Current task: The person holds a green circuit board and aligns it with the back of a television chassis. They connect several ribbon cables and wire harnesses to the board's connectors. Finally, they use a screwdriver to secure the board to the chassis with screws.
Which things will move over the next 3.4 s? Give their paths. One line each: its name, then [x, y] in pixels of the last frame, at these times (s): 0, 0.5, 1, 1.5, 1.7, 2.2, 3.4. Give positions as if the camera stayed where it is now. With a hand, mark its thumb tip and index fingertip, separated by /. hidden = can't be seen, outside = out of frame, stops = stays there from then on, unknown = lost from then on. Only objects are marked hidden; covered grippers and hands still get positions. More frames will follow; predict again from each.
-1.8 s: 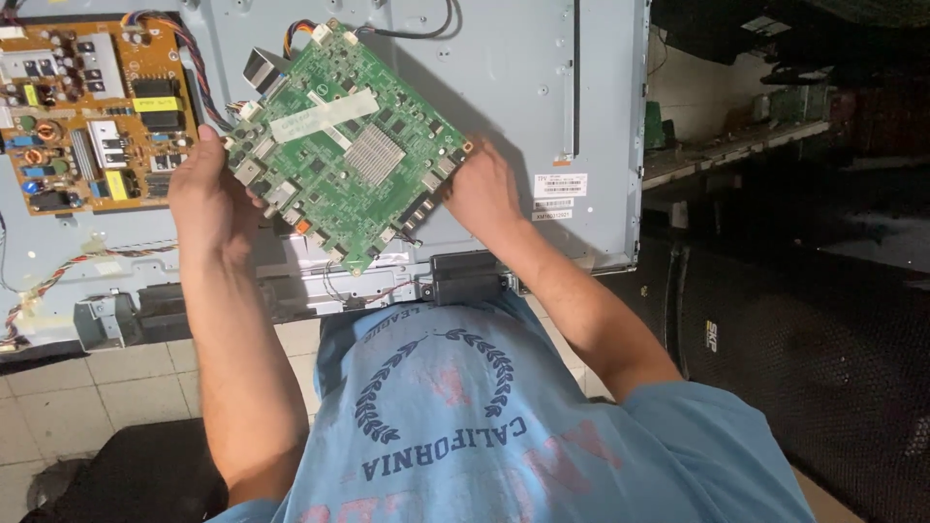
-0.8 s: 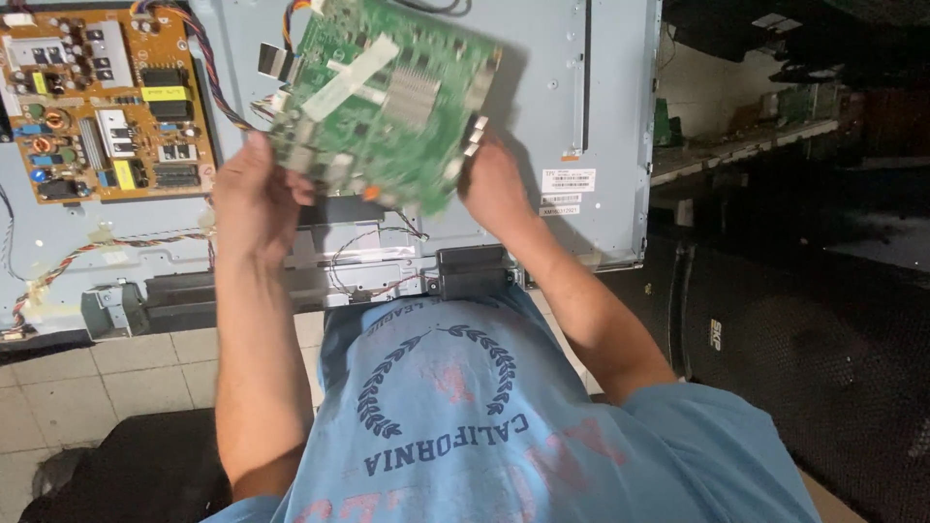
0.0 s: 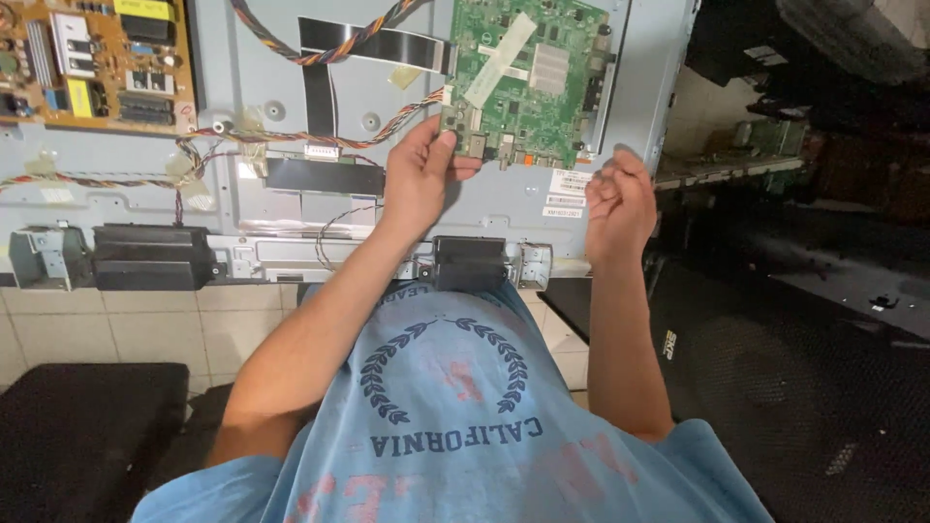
green circuit board: [529, 81] [535, 73] [519, 72] [527, 57] [530, 56] [528, 56] [534, 81]
left hand: [445, 135]/[451, 117] [455, 135]/[461, 118] [451, 133]/[460, 124] [461, 129]/[471, 115] [462, 130]/[473, 114] [458, 123]/[470, 109] [453, 123]/[461, 113]
right hand: [619, 169]/[620, 159] [567, 155]/[546, 160] [560, 149]/[544, 166] [565, 148]/[559, 174] [567, 150]/[561, 172] [565, 151]/[553, 163] [567, 151]/[565, 176]

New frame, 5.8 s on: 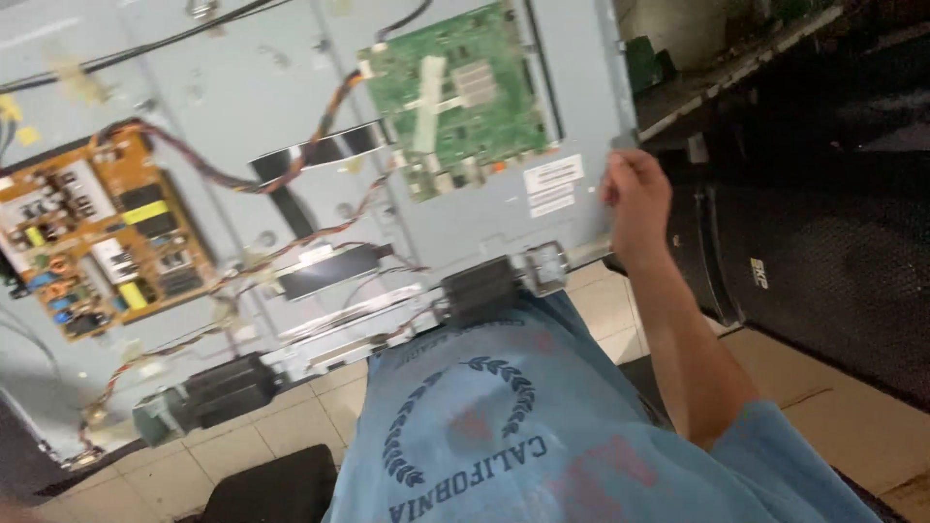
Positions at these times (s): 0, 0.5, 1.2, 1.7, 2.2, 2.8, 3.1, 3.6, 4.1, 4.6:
blue and yellow screwdriver: hidden [559, 136] [595, 131] [618, 141] [589, 124] [583, 132] [580, 135] [532, 154] [515, 153] [545, 139]
left hand: [48, 328]/[7, 286] [575, 151]/[553, 120] [601, 145]/[597, 109] [597, 148]/[600, 121] [569, 150]/[571, 147] [551, 156]/[554, 146] [543, 165]/[546, 158] [588, 146]/[565, 153] [559, 151]/[541, 144] [578, 133]/[567, 136]
right hand: [614, 159]/[610, 159] [574, 168]/[576, 142] [572, 165]/[578, 148] [630, 138]/[612, 125] [597, 136]/[585, 124] [591, 156]/[585, 126] [602, 154]/[581, 137] [624, 92]/[598, 96] [587, 162]/[590, 137] [592, 141]/[593, 132]

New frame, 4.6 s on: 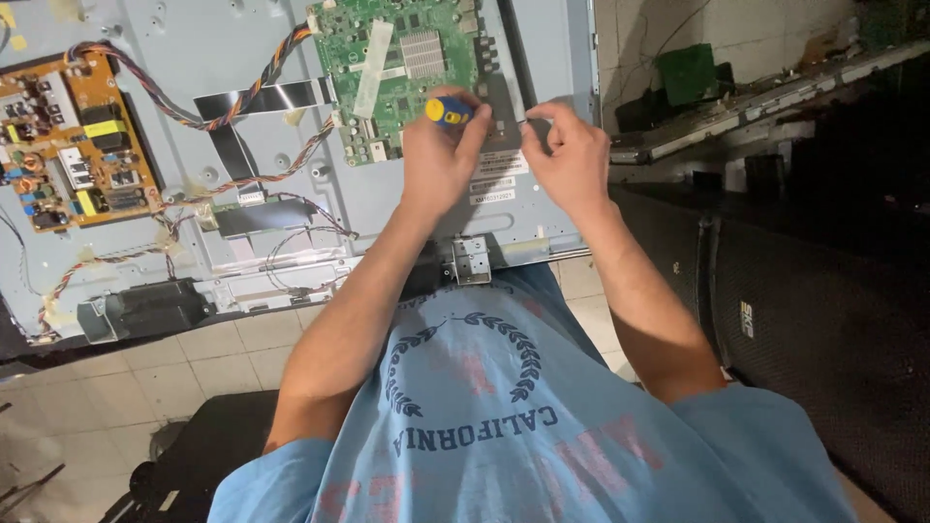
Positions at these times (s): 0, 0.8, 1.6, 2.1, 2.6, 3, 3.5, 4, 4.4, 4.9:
blue and yellow screwdriver: [450, 110] [458, 119] [322, 123] [343, 116] [365, 124] [379, 122] [376, 120] [369, 126] [334, 119] [333, 118]
left hand: [484, 110]/[477, 113] [496, 117]/[486, 117] [338, 112]/[338, 132] [361, 123]/[335, 101] [379, 129]/[332, 88] [392, 132]/[344, 85] [386, 129]/[342, 82] [387, 150]/[343, 85] [342, 149]/[341, 88] [341, 140]/[339, 89]
right hand: [528, 128]/[529, 118] [525, 150]/[521, 125] [574, 132]/[566, 131] [506, 120]/[526, 97] [474, 139]/[503, 116] stops

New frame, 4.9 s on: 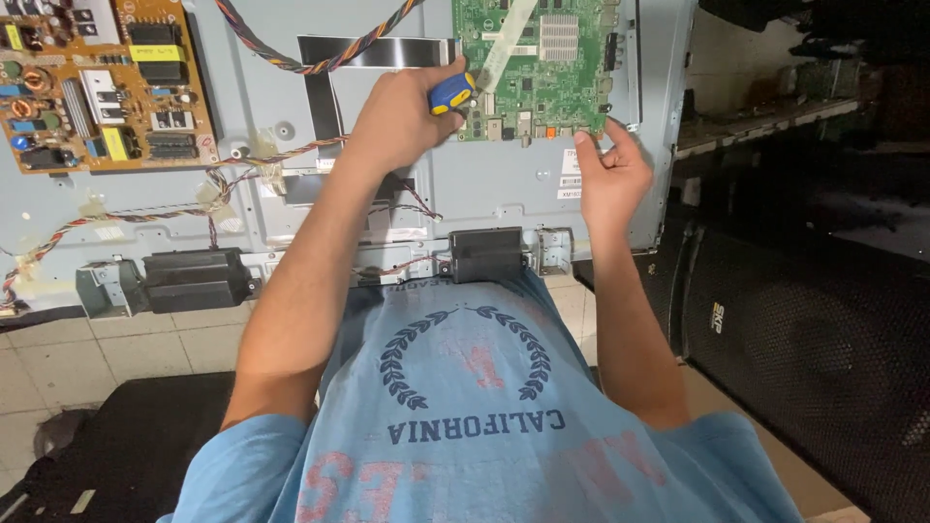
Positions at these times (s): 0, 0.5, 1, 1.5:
blue and yellow screwdriver: [450, 94] [465, 107] stops
left hand: [457, 119]/[462, 64] [469, 144]/[463, 62] stops
right hand: [581, 136]/[605, 120] [580, 141]/[608, 121] [615, 141]/[625, 125] [610, 142]/[618, 124]

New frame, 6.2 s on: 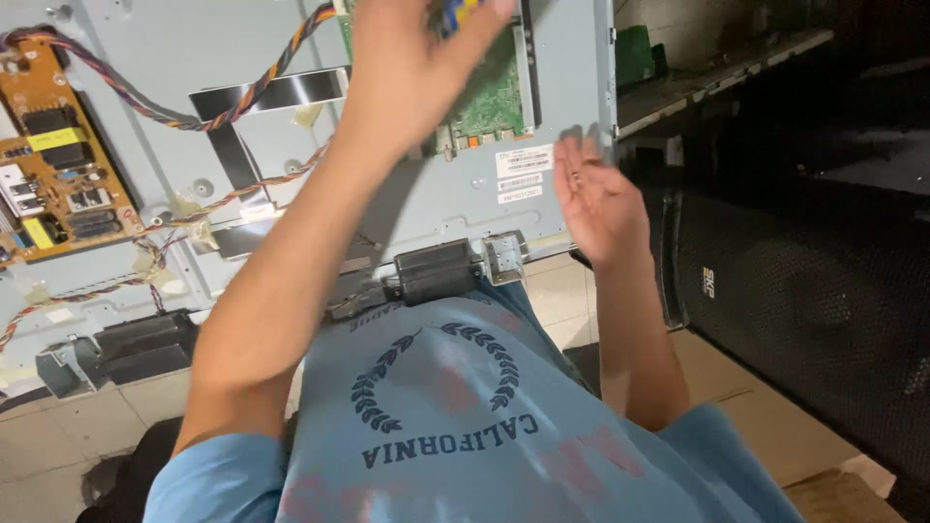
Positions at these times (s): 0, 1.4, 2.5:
blue and yellow screwdriver: hidden [549, 193] [557, 124]
right hand: [577, 176]/[585, 132] [574, 154]/[553, 145] [592, 168]/[583, 149]

